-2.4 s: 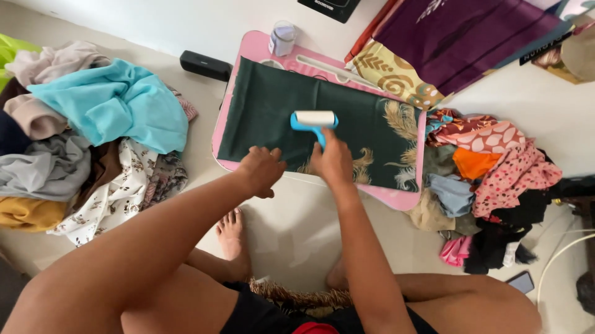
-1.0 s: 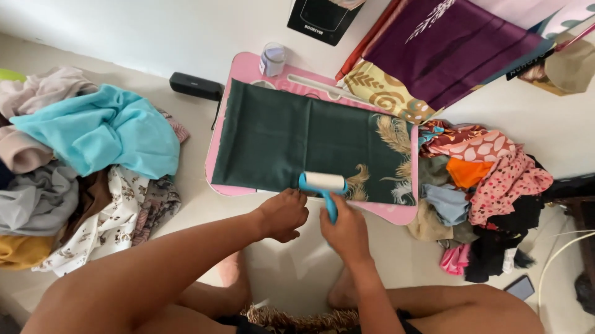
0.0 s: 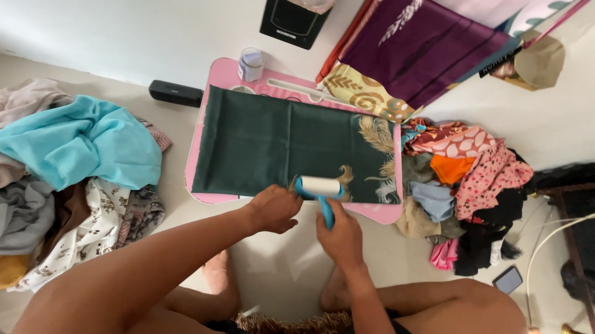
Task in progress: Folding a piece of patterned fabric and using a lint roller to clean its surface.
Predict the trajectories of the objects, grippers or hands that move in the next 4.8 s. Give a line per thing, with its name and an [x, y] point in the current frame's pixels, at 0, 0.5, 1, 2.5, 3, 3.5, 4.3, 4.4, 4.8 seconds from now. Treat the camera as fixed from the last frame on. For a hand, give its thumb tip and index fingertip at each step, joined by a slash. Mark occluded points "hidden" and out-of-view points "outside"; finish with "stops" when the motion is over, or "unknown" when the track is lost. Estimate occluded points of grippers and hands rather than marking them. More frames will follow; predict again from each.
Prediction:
blue lint roller: [321, 193] [320, 123] [328, 187] [357, 192] [343, 120] [358, 190] [366, 163] [374, 195] [382, 143]
left hand: [292, 223]/[289, 206] [295, 221]/[287, 208] [294, 215]/[285, 206] [306, 222]/[327, 201] [308, 232]/[328, 204] [311, 230]/[333, 200] stops
right hand: [319, 214]/[324, 199] [324, 140]/[329, 130] [328, 206]/[332, 196] [368, 213]/[368, 197] [348, 137]/[350, 128] [362, 206]/[366, 196] [373, 182]/[375, 173] [382, 210]/[384, 201] [387, 161]/[391, 154]

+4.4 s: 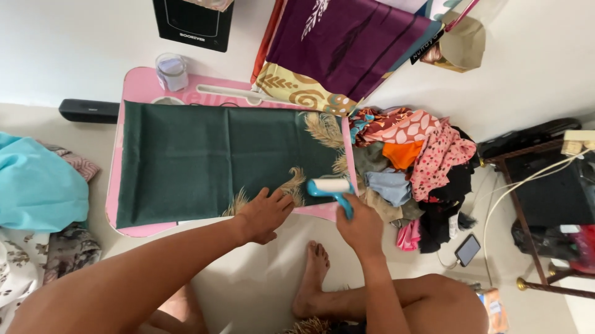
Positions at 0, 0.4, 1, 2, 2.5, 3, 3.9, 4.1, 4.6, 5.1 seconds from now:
blue lint roller: [332, 191] [335, 135] [354, 186] [485, 52] [471, 62] [462, 59] stops
dark green feather-patterned fabric: [234, 163] [234, 163] [234, 163] [234, 163] [240, 163] [242, 154] [258, 160] [262, 162] [270, 156] [274, 155]
left hand: [271, 235]/[289, 202] [272, 235]/[290, 202] [272, 232]/[290, 200] [203, 197]/[194, 163] [149, 194]/[112, 152] [142, 203]/[111, 194] [179, 184]/[172, 176] [196, 191]/[192, 182] [264, 242]/[275, 205] [238, 237]/[244, 202]
right hand: [340, 207]/[343, 196] [341, 153]/[345, 145] [365, 206]/[364, 190] [478, 79]/[497, 65] [460, 93]/[483, 81] [473, 110]/[539, 89] [162, 161]/[175, 150] [162, 160]/[184, 131] [231, 154]/[225, 109] [261, 176]/[260, 137]

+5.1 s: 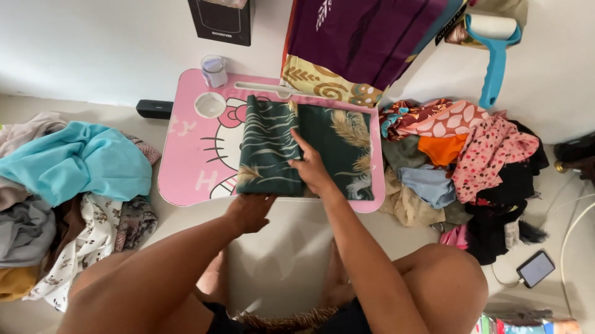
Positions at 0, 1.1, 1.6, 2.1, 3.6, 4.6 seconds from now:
dark green feather-patterned fabric: [303, 150] [294, 157] [285, 147] [293, 147] [301, 143] [291, 140]
left hand: [265, 223]/[274, 192] [259, 227]/[262, 204] [251, 218]/[250, 191] [247, 214]/[263, 185] [261, 202]/[266, 189] [250, 209]/[251, 180]
right hand: [287, 166]/[288, 130] [317, 146]/[326, 129] [308, 137]/[315, 114] [331, 134]/[336, 111] [339, 167]/[362, 143] [329, 138]/[337, 119]

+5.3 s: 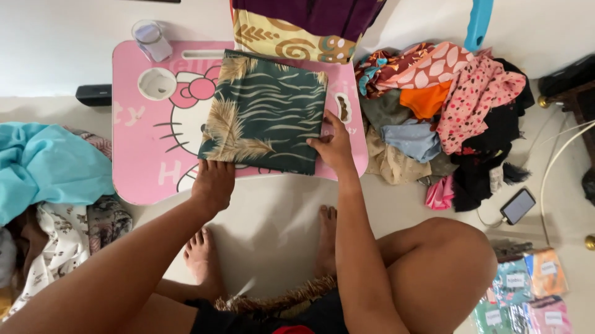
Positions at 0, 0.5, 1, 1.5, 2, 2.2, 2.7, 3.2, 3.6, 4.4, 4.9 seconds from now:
blue lint roller: [480, 19] [480, 19] [480, 19] [480, 19] [480, 19] [480, 19] [480, 19] [480, 19] [480, 19] outside outside
dark green feather-patterned fabric: [266, 113] [268, 112] [263, 117] [262, 122] [265, 127] [267, 124] stops
left hand: [223, 192]/[225, 166] [226, 192]/[227, 167] [223, 196]/[225, 173] [222, 187]/[228, 168] [235, 214]/[239, 203] [267, 202]/[264, 190] [265, 195]/[260, 152] [267, 198]/[262, 151] [265, 199]/[263, 149] [290, 209]/[290, 161] [305, 205]/[311, 162]
right hand: [306, 140]/[324, 110] [311, 160]/[332, 123] [283, 146]/[307, 122] [286, 146]/[308, 122] [291, 150]/[309, 122] [294, 149]/[310, 120] [287, 118]/[302, 91] [316, 147]/[317, 115] [348, 172]/[344, 145] [468, 27]/outside [486, 69]/[522, 34]

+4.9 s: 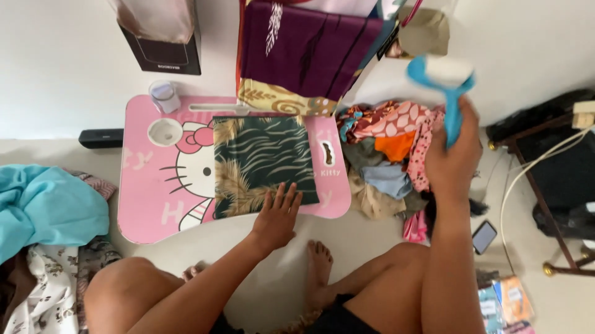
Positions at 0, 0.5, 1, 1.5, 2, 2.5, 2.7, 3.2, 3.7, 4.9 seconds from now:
blue lint roller: [445, 83] [311, 188] [296, 121] [271, 191] [254, 121] [232, 173] [226, 136] [229, 184] [224, 122] [235, 172]
left hand: [292, 234]/[298, 194] [290, 239]/[300, 202] [283, 243]/[295, 205] [259, 234]/[265, 205] [260, 232]/[266, 207] [260, 231]/[261, 212] [256, 234]/[264, 208] [262, 231]/[263, 216] [259, 230]/[267, 211] [258, 232]/[262, 217]
right hand: [435, 125]/[457, 102] [319, 212]/[321, 192] [303, 142]/[305, 125] [284, 217]/[285, 193] [262, 143]/[264, 126] [240, 197]/[244, 178] [234, 159]/[237, 142] [232, 205]/[243, 186] [227, 143]/[234, 127] [241, 192]/[246, 173]

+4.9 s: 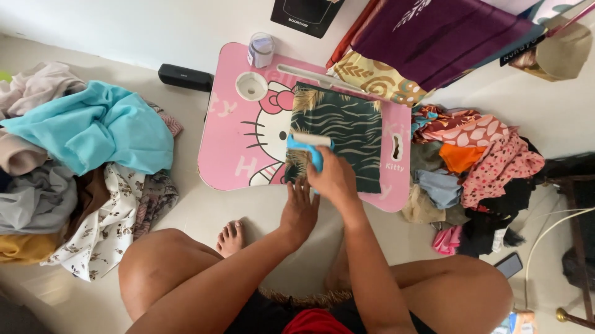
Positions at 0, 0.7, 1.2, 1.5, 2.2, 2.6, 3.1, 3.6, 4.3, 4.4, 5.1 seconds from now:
blue lint roller: [311, 146] [320, 132] [375, 167] [400, 180] [379, 146] [380, 110] [385, 190] [365, 135] [368, 173] [368, 187] [349, 102]
left hand: [309, 208]/[314, 194] [298, 204]/[296, 173] [286, 206]/[286, 172] [308, 190]/[310, 171] [333, 212]/[344, 195] [334, 213]/[345, 195] [330, 208]/[341, 191] [328, 212]/[339, 196] [334, 210]/[340, 193] [325, 201]/[328, 186] [313, 197]/[315, 183]
right hand: [310, 166]/[315, 148] [346, 146]/[340, 128] [400, 181]/[393, 166] [410, 204]/[415, 183] [383, 165]/[387, 152] [386, 128]/[390, 116] [393, 215]/[396, 198] [369, 156]/[374, 141] [370, 198]/[375, 182] [373, 209]/[377, 195] [348, 123]/[354, 111]

